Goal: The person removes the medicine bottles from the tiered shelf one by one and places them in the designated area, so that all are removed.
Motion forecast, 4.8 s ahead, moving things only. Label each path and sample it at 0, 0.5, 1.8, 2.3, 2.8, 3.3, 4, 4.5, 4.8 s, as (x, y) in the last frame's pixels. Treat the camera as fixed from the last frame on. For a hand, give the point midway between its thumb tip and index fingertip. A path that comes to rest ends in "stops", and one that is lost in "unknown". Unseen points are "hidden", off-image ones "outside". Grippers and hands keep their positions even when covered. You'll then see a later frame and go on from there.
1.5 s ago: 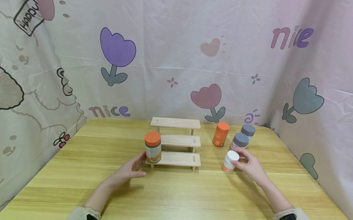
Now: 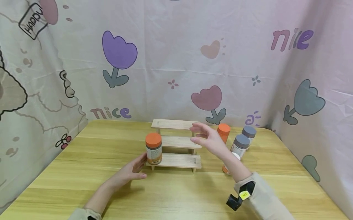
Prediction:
large jar with orange lid: (154, 149) (154, 149) (154, 149) (163, 151) (186, 150) (205, 147) (235, 141) (256, 141) (266, 145)
right hand: (188, 132) (163, 137) (149, 141) (159, 143) (182, 141) (204, 138) (237, 131) (260, 131) (270, 135)

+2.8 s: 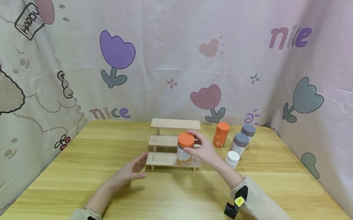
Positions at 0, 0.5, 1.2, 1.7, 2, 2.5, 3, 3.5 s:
large jar with orange lid: (185, 150) (205, 146) (234, 140) (256, 139) (265, 144) (267, 156) (263, 161) (262, 160)
right hand: (181, 141) (204, 137) (236, 130) (260, 129) (269, 134) (271, 148) (266, 154) (266, 154)

